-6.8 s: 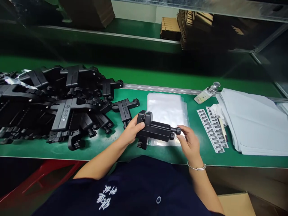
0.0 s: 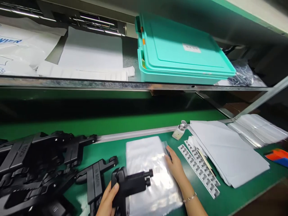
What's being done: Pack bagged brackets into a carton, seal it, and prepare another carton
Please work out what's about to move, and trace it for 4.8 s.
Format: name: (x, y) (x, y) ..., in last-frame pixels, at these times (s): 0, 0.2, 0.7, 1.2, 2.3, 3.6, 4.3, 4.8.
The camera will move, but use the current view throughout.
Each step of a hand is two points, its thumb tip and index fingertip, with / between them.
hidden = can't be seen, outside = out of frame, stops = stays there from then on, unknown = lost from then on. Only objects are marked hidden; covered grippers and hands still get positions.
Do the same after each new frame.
black plastic bracket with knobs: (131, 184) (129, 187) (130, 192) (143, 202) outside outside (155, 205) (157, 204)
strip of sticker labels: (198, 171) (198, 173) (191, 173) (192, 176) stops
left hand: (118, 184)/(118, 177) (118, 184)/(119, 177) (117, 189)/(121, 175) (130, 203)/(132, 182) outside/(139, 201) outside/(145, 203) outside/(140, 189) outside/(143, 197)
right hand: (166, 155)/(165, 147) (180, 160)/(180, 153) (184, 173)/(186, 163) (182, 190)/(174, 178) outside/(162, 196) outside/(161, 192) outside/(166, 191) (172, 213)/(165, 188)

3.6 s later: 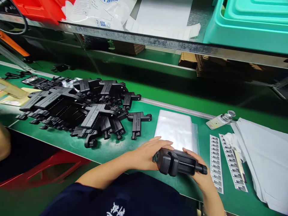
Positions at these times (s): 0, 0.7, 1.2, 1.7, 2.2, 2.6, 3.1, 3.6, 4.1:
black plastic bracket with knobs: (178, 163) (179, 154) (180, 154) (177, 153) (179, 153) (178, 153) (178, 153) (176, 151) (166, 141)
left hand: (164, 168)/(175, 145) (171, 158)/(169, 140) (172, 160)/(172, 143) (171, 156)/(170, 140) (170, 156)/(171, 140) (171, 156)/(171, 141) (170, 156)/(171, 141) (170, 151)/(170, 139) (161, 131)/(162, 134)
right hand: (185, 167)/(185, 152) (190, 171)/(189, 153) (190, 167)/(189, 153) (189, 166)/(187, 151) (189, 166)/(188, 151) (188, 165)/(187, 151) (188, 165)/(186, 151) (187, 162)/(183, 151) (189, 154)/(186, 149)

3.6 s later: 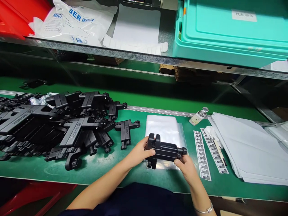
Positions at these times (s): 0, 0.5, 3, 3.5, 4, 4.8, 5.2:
black plastic bracket with knobs: (163, 151) (155, 144) hidden (154, 140) (167, 150) (162, 149) (162, 151)
left hand: (157, 151)/(157, 141) (149, 135)/(150, 138) unknown
right hand: (174, 159)/(171, 150) (176, 151)/(174, 147) unknown

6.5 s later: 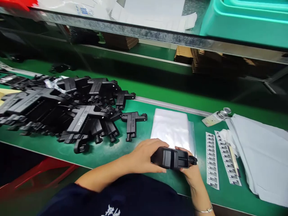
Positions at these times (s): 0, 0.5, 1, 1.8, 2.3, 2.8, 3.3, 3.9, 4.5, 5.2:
black plastic bracket with knobs: (174, 159) (172, 158) (171, 157) (171, 158) (170, 158) (170, 153) (171, 153) (173, 152) (174, 153) (170, 143)
left hand: (168, 172)/(170, 149) (163, 157)/(163, 142) (165, 155)/(164, 143) (165, 159)/(163, 144) (165, 162)/(162, 146) (159, 142)/(163, 137) (160, 140)/(164, 136) (160, 140)/(166, 138) (161, 140)/(166, 139) (156, 125)/(162, 133)
right hand: (181, 168)/(178, 149) (198, 168)/(191, 162) (197, 166)/(191, 159) (193, 164)/(187, 161) (194, 164)/(188, 160) (190, 162)/(186, 166) (189, 161)/(185, 156) (189, 156)/(186, 153) (192, 156)/(188, 153) (163, 165)/(161, 162)

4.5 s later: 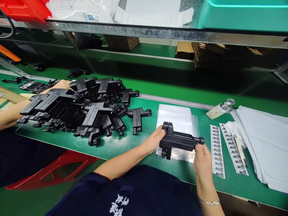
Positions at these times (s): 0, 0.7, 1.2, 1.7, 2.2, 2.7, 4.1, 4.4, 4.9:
black plastic bracket with knobs: (178, 141) (174, 132) (190, 142) (187, 151) (192, 152) (184, 148) (177, 150) (173, 152) (174, 153)
left hand: (165, 128)/(170, 129) (160, 117)/(166, 125) (186, 144)/(191, 128) (183, 137)/(185, 130) (175, 158)/(176, 127) (171, 137)/(174, 139) (176, 137)/(180, 136) (174, 139)/(179, 139) (176, 140)/(184, 140)
right hand: (195, 144)/(192, 143) (168, 152)/(166, 150) (200, 143)/(189, 136) (188, 162)/(194, 146) (202, 166)/(200, 146) (199, 149)/(192, 150) (205, 160)/(198, 155) (202, 149)/(190, 153) (203, 153)/(189, 155)

